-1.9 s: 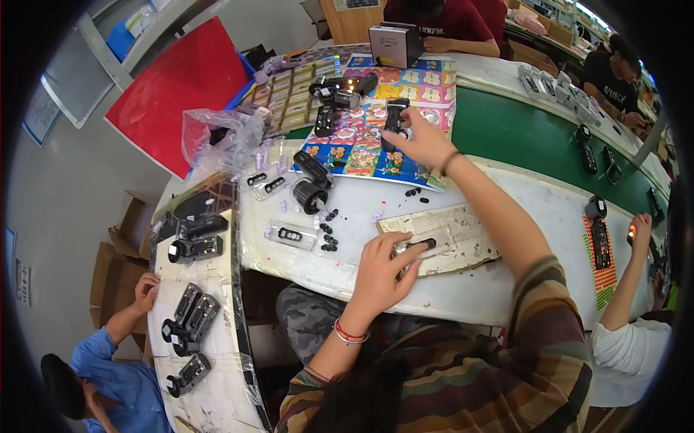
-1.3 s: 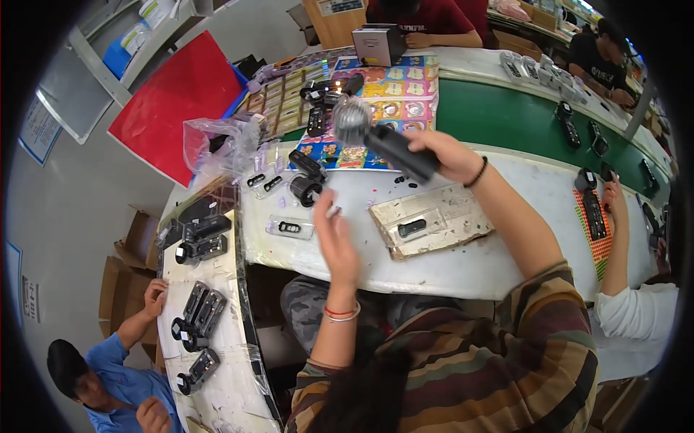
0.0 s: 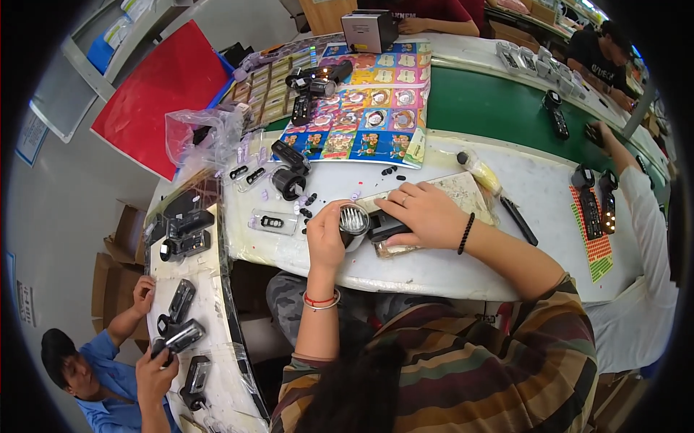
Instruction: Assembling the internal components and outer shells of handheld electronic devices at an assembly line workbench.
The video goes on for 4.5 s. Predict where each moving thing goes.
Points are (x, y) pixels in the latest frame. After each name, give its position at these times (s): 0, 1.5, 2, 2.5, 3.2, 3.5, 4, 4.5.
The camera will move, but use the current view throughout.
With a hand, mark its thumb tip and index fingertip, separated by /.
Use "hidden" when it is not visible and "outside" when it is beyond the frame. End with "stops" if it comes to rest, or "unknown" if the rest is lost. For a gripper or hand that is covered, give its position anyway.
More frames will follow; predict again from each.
black handheld device with round head: (377, 225) (377, 210) (312, 217) (179, 355) stops
clear cover with black button panel: (272, 222) (272, 222) (272, 222) (272, 222) (280, 250) (285, 252) (295, 240) (387, 226)
small black oval button: hidden hidden hidden hidden (312, 198) (350, 197) (404, 193) hidden
left hand: (335, 207)/(352, 205) (404, 249)/(379, 208) (326, 246)/(314, 216) (211, 281)/(199, 272) (284, 261)/(281, 244) (288, 262)/(282, 244) (304, 254)/(291, 231) (397, 238)/(391, 212)
right hand: (392, 243)/(381, 204) (390, 240)/(374, 203) (401, 212)/(386, 186) (389, 222)/(382, 216) (319, 202)/(319, 194) (354, 202)/(351, 193) (411, 199)/(408, 191) (405, 224)/(403, 220)

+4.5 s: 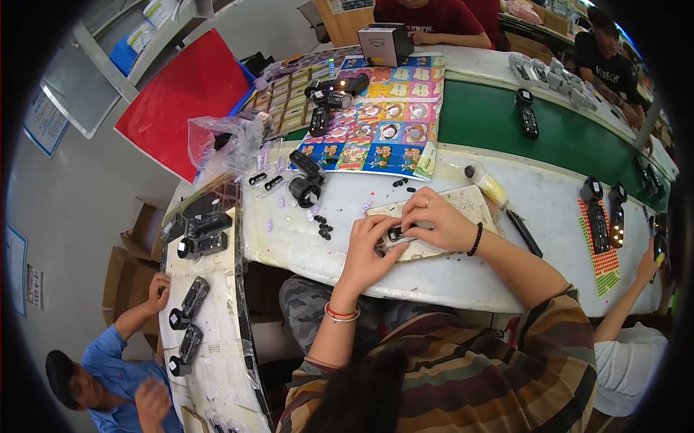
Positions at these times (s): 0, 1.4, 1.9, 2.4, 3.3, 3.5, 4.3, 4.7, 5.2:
black handheld device with round head: (349, 91) (349, 91) (349, 91) (349, 91) (349, 91) (349, 91) (353, 102) (373, 122) (402, 145)
black handheld device with lit LEDs: (326, 88) (326, 88) (326, 88) (326, 88) (326, 88) (326, 88) (326, 88) (342, 120) (371, 118)
clear cover with black button panel: (394, 235) (389, 219) (397, 235) (408, 239) stops
left hand: (404, 247)/(399, 222) (392, 229)/(384, 224) (399, 245)/(397, 236) (407, 255)/(407, 242) (408, 256)/(407, 241) (409, 257)/(407, 243) (401, 271)/(408, 249) (411, 263)/(410, 241) (411, 253)/(407, 237)
right hand: (411, 234)/(410, 230) (413, 230)/(409, 208) (416, 212)/(411, 194) (406, 220)/(399, 210) (419, 231)/(418, 228) (373, 153)/(369, 141) (321, 92)/(338, 83) (342, 108)/(351, 110) (423, 144)/(410, 126)

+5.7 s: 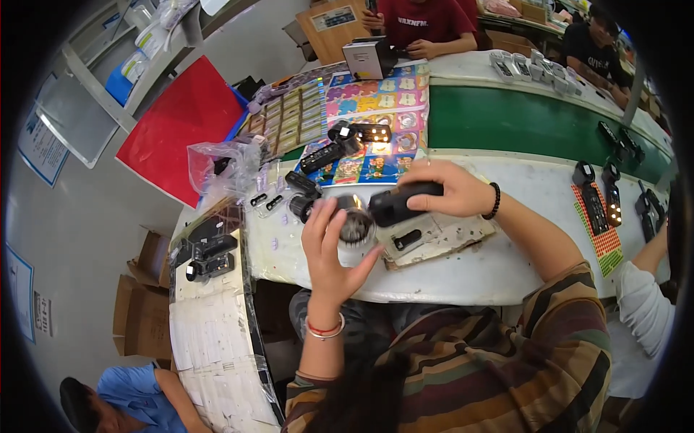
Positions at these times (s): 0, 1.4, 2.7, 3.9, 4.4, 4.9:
black handheld device with round head: (385, 209) (385, 247) (358, 233) (206, 304) stops
clear cover with black button panel: (274, 201) (274, 201) (274, 201) (274, 201) (266, 208) (332, 275)
left hand: (377, 245)/(339, 212) (367, 248)/(358, 231) (374, 253)/(367, 228) (266, 235)/(257, 219) (266, 213)/(263, 205) (332, 278)/(329, 263)
right hand: (411, 209)/(400, 184) (406, 261)/(387, 235) (401, 237)/(383, 223) (398, 251)/(395, 256) (385, 253)/(385, 254) (330, 241)/(331, 234)

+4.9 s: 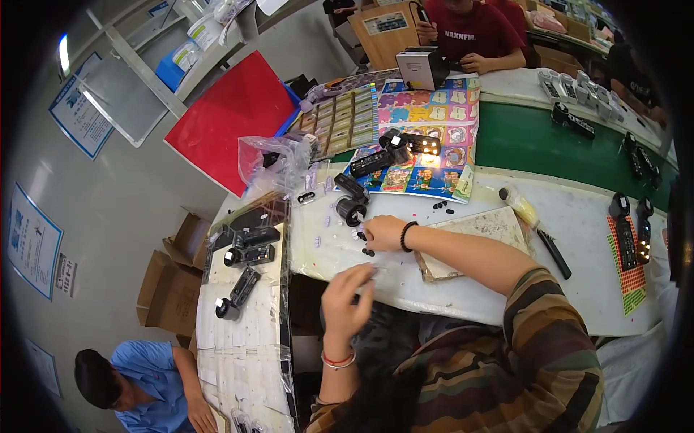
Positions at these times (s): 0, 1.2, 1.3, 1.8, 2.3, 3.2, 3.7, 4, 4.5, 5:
black handheld device with lit LEDs: (412, 142) (412, 142) (412, 142) (405, 141) (416, 148) (422, 247) (428, 251) (424, 252) (420, 257) (432, 251)
clear cover with black button panel: (369, 278) (443, 249) (442, 247) (444, 249) (445, 250) hidden hidden hidden hidden hidden
left hand: (369, 281)/(368, 267) (454, 262)/(445, 235) (452, 262)/(443, 236) (441, 263)/(439, 256) (443, 263)/(441, 256) (372, 233)/(396, 227) (393, 247)/(401, 238) (390, 248)/(399, 239) stops
right hand: (370, 245)/(372, 239) (455, 248)/(453, 244) (458, 253)/(455, 247) (415, 143)/(418, 135) (425, 150)/(436, 151) (449, 263)/(432, 229) (447, 266)/(429, 241) (443, 267)/(425, 242) (430, 252)/(425, 240) (539, 252)/(549, 238)

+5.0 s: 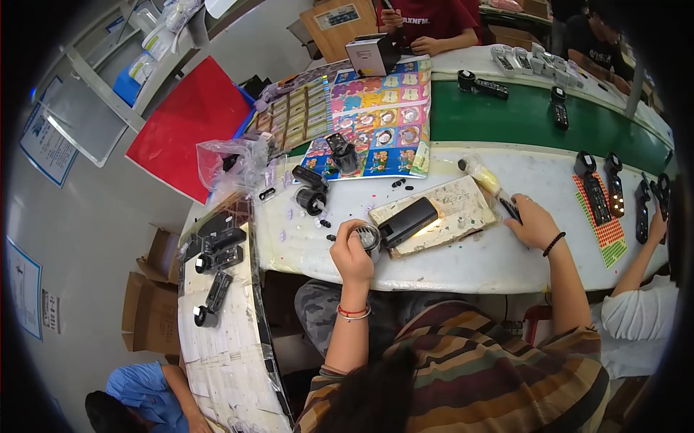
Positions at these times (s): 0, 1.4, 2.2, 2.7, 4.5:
black handheld device with lit LEDs: (397, 227) (406, 230) (380, 211) (379, 213) (219, 313)
left hand: (352, 233)/(362, 223) (357, 228)/(368, 214) (406, 243)/(370, 206) (403, 245)/(372, 207) (243, 240)/(233, 237)
right hand: (508, 218)/(516, 203) (431, 239)/(418, 204) (388, 226)/(374, 215) (385, 238)/(374, 216) (373, 243)/(371, 238)

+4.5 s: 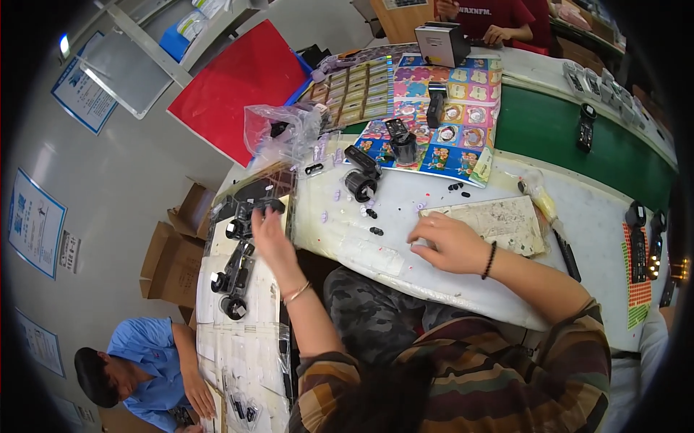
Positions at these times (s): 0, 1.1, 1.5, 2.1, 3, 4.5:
black handheld device with round head: (436, 105) (436, 105) (436, 105) (436, 105) (434, 105) (444, 238)
clear cover with black button panel: (313, 168) (424, 218) (452, 238) (453, 239) (456, 242) hidden
small black oval button: hidden (465, 177) (459, 226) hidden hidden hidden
left hand: (277, 216)/(268, 211) (409, 233)/(417, 210) (455, 249)/(450, 225) (454, 252)/(449, 235) (455, 255)/(450, 245) (409, 208)/(426, 208)
right hand: (415, 249)/(414, 242) (465, 184)/(463, 179) (464, 224)/(463, 220) (472, 241)/(469, 238) (423, 102)/(436, 117) (456, 254)/(444, 220)

